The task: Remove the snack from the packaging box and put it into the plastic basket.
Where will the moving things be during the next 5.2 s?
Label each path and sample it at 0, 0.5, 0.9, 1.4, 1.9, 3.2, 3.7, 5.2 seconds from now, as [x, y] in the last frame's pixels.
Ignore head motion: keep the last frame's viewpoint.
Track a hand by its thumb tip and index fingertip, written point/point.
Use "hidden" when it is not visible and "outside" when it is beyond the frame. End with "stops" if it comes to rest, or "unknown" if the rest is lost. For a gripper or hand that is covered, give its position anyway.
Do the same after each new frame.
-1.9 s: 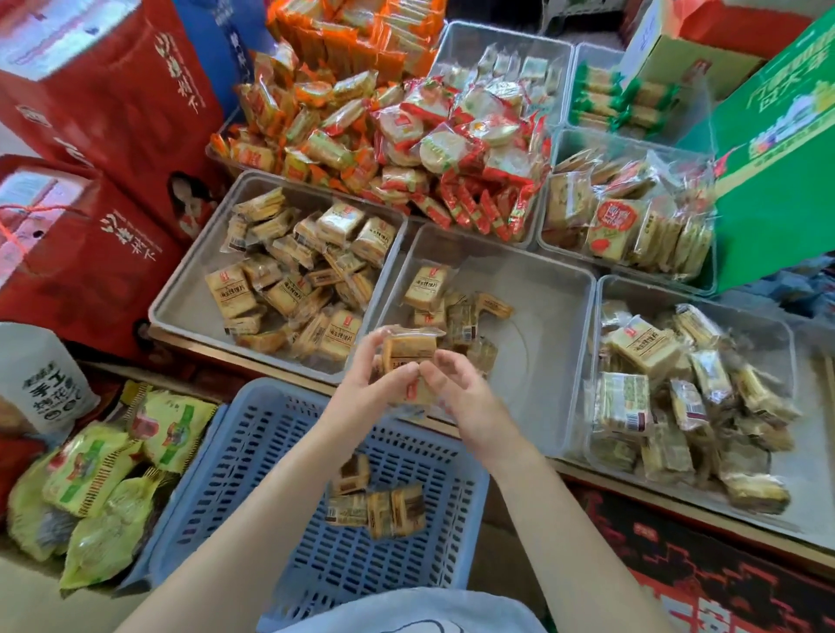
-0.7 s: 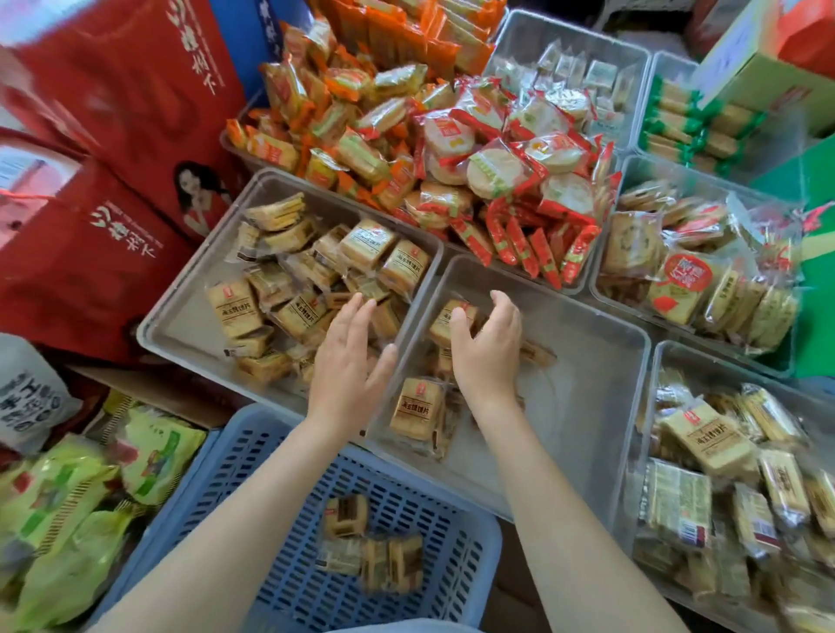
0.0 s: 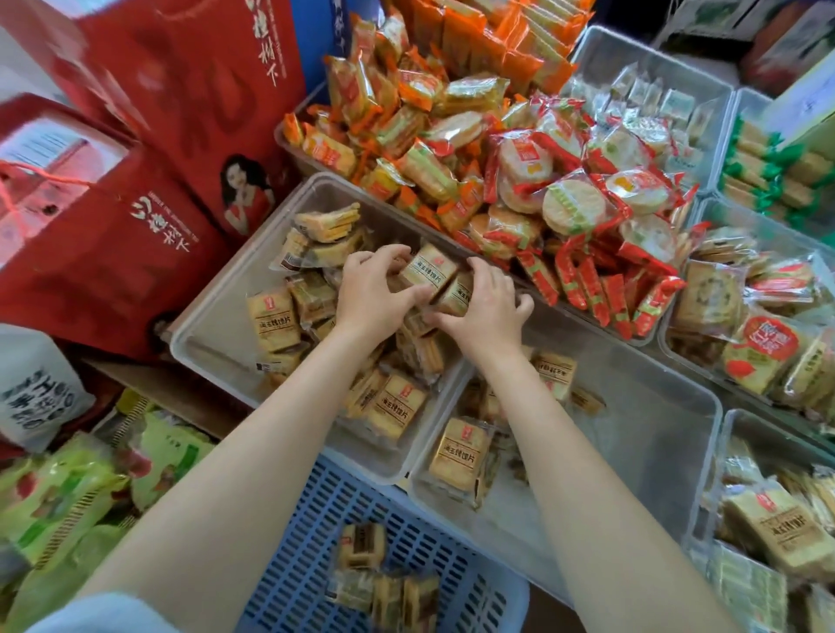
tan cracker packet in clear wrap: [427, 270] [422, 296] [425, 456] outside outside outside outside outside
tan cracker packet in clear wrap: [457, 294] [435, 343] [455, 506] outside outside outside outside outside
left hand: [428, 288]/[407, 251] [411, 318]/[403, 262] [431, 492]/[418, 436] outside/[458, 607] outside outside outside outside
right hand: [426, 305]/[474, 255] [412, 342]/[454, 293] [447, 481]/[454, 459] outside outside outside outside outside

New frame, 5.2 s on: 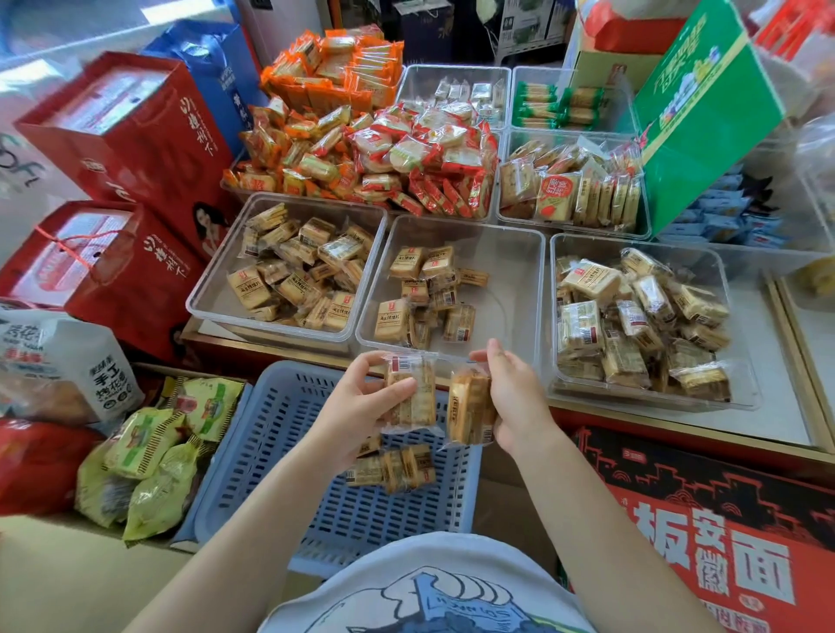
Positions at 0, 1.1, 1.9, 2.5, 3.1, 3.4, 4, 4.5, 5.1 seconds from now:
tan cracker packet in clear wrap: [408, 390] [392, 347] [391, 348] [394, 330] [389, 330] [386, 325] [386, 324] [395, 322] [395, 318]
tan cracker packet in clear wrap: [468, 406] [397, 390] [405, 390] [407, 375] [402, 372] [399, 366] [407, 359] [416, 358] [415, 352]
left hand: [414, 382]/[401, 361] [405, 353]/[381, 355] [411, 361]/[381, 353] [408, 344]/[386, 338] [401, 346]/[377, 334] [399, 338]/[375, 332] [392, 333]/[403, 337] [397, 331]/[403, 334] [400, 327]/[401, 327]
right hand: [494, 340]/[469, 357] [426, 368]/[427, 365] [431, 365]/[438, 364] [438, 349]/[451, 342] [433, 348]/[437, 349] [430, 342]/[434, 342] [433, 351]/[438, 355] [438, 352]/[443, 358] [419, 374]/[425, 363]

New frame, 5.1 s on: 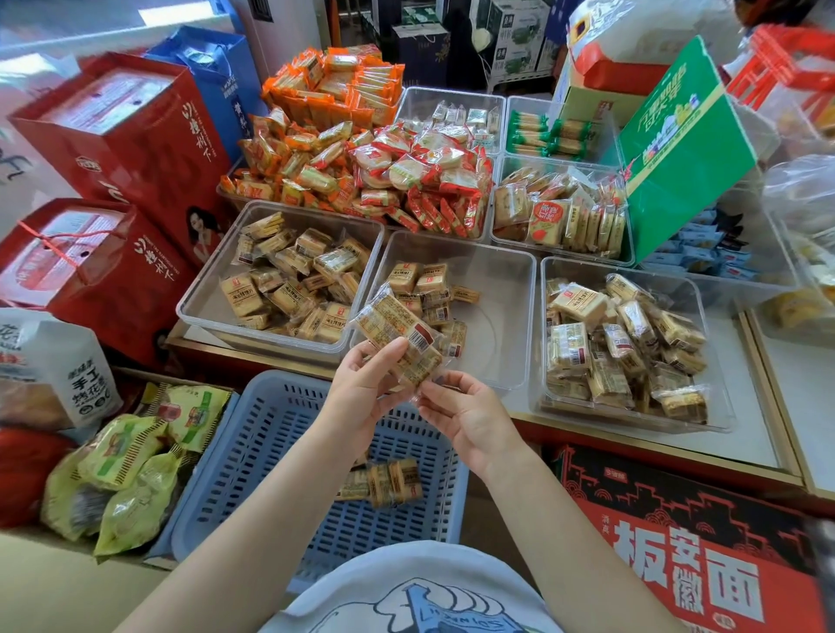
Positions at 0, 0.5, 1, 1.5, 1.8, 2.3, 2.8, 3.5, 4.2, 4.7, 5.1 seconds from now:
tan cracker packet in clear wrap: [395, 333] [419, 336] [438, 333] [430, 353] [419, 347] stops
tan cracker packet in clear wrap: [415, 367] [450, 340] [442, 323] hidden hidden hidden hidden hidden hidden hidden hidden
tan cracker packet in clear wrap: hidden hidden hidden hidden hidden hidden [289, 314] [258, 302] [297, 336] [322, 388] [302, 406]
tan cracker packet in clear wrap: [333, 322] [333, 322] [333, 322] [333, 322] [333, 322] [333, 322] [314, 314] [328, 321] [333, 334] [338, 400] [322, 421]
left hand: [403, 342]/[400, 342] [436, 364]/[411, 320] [404, 344]/[366, 304] [405, 348]/[366, 307] [362, 327]/[329, 300] [299, 324]/[275, 317] [293, 315]/[279, 313] [255, 302]/[255, 321] [295, 350]/[288, 347] [341, 393]/[332, 374] [320, 441]/[316, 390]
right hand: [418, 389]/[423, 378] [423, 336]/[416, 338] [429, 321]/[446, 319] [422, 333]/[453, 339] [386, 293]/[398, 302] [317, 311]/[329, 302] [298, 309]/[301, 302] [317, 311]/[317, 311] [357, 310]/[349, 309] [357, 365]/[353, 367] [340, 395]/[339, 401]

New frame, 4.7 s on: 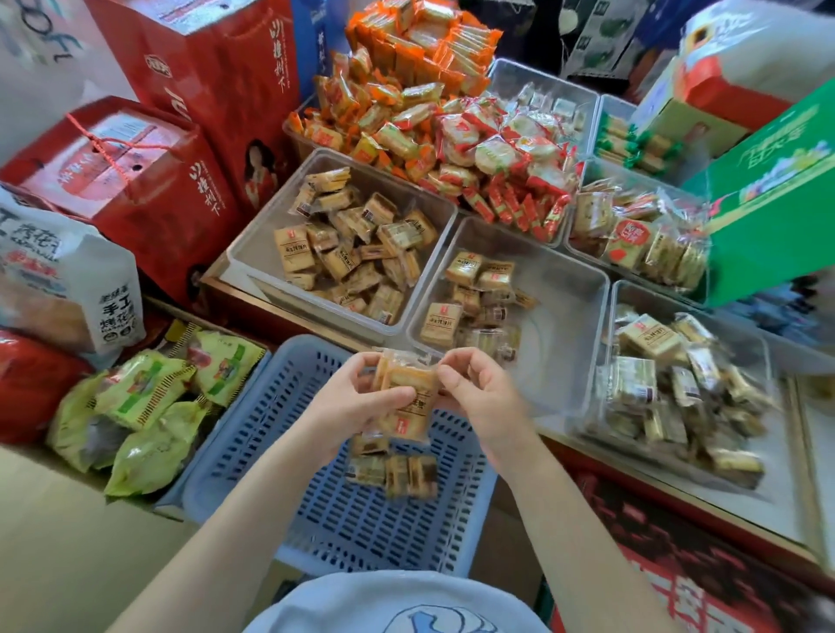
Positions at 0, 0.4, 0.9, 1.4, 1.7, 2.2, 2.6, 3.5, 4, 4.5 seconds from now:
tan cracker packet in clear wrap: [391, 381] [372, 398] [367, 415] [360, 418] [356, 420] [366, 432] [367, 411] [374, 425] [373, 428] [399, 433]
tan cracker packet in clear wrap: [410, 399] [390, 419] [387, 426] [373, 425] [388, 426] [403, 430] [416, 462] [422, 465] [417, 472] [441, 465]
left hand: [418, 393]/[399, 366] [394, 444]/[384, 381] [389, 371]/[393, 382] [368, 366]/[390, 377] [368, 368]/[388, 381] [377, 370]/[401, 385] [380, 385]/[371, 351] [392, 417]/[397, 384] [379, 387]/[393, 391] [394, 419]/[403, 394]
right hand: [439, 366]/[436, 369] [414, 395]/[412, 400] [423, 378]/[416, 384] [396, 384]/[399, 390] [386, 400]/[392, 395] [415, 380]/[406, 396] [430, 412]/[412, 416] [410, 392]/[408, 398] [403, 398]/[402, 403] [434, 382]/[425, 391]

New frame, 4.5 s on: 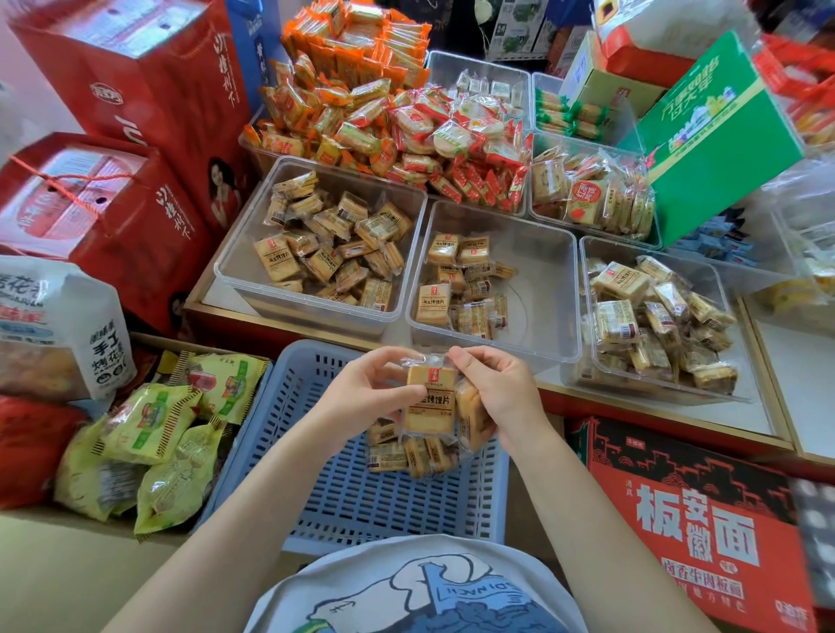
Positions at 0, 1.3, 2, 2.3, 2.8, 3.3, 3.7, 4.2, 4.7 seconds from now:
tan cracker packet in clear wrap: [429, 398] [424, 396] [426, 408] [423, 411] [412, 375] [401, 364] [417, 360] [460, 328] [488, 311]
tan cracker packet in clear wrap: [475, 416] [472, 416] [478, 427] [470, 420] [479, 404] [447, 360] [467, 349] [514, 306] [523, 267]
left hand: [423, 386]/[424, 363] [429, 366]/[429, 358] [428, 357]/[431, 361] [419, 341]/[424, 342] [423, 373]/[414, 356] [421, 352]/[408, 344] [416, 341]/[432, 339] [469, 310]/[463, 305] [475, 272]/[452, 248]
right hand: [452, 346]/[446, 356] [442, 358]/[444, 359] [434, 362]/[451, 374] [436, 359]/[454, 374] [486, 350]/[476, 367] [454, 346]/[464, 341] [477, 338]/[466, 338] [529, 290]/[506, 297] [525, 257]/[527, 266]

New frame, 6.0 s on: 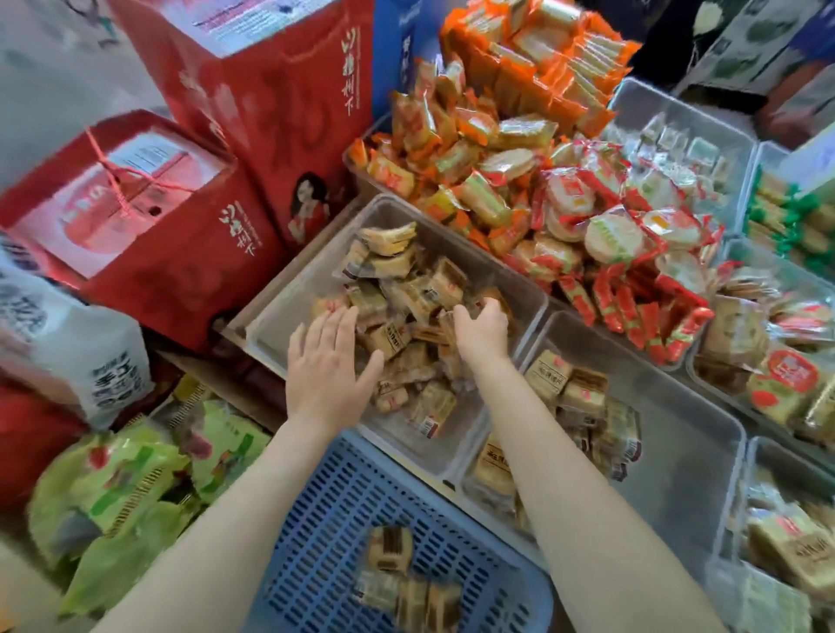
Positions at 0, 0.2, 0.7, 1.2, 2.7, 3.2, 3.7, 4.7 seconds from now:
tan cracker packet in clear wrap: [446, 282] [446, 282] [452, 292] [440, 285] [426, 314] stops
tan cracker packet in clear wrap: [389, 339] [389, 339] [389, 339] [389, 339] [409, 556] outside outside outside
tan cracker packet in clear wrap: hidden hidden hidden hidden [501, 631] outside outside outside
left hand: [377, 347]/[349, 311] [375, 346]/[349, 316] [375, 342]/[352, 322] [375, 342]/[352, 322] [428, 564]/[427, 532] outside outside outside
right hand: [460, 301]/[486, 297] [430, 315]/[474, 314] [463, 288]/[468, 302] [439, 278]/[477, 304] [526, 589]/[499, 570] outside outside outside

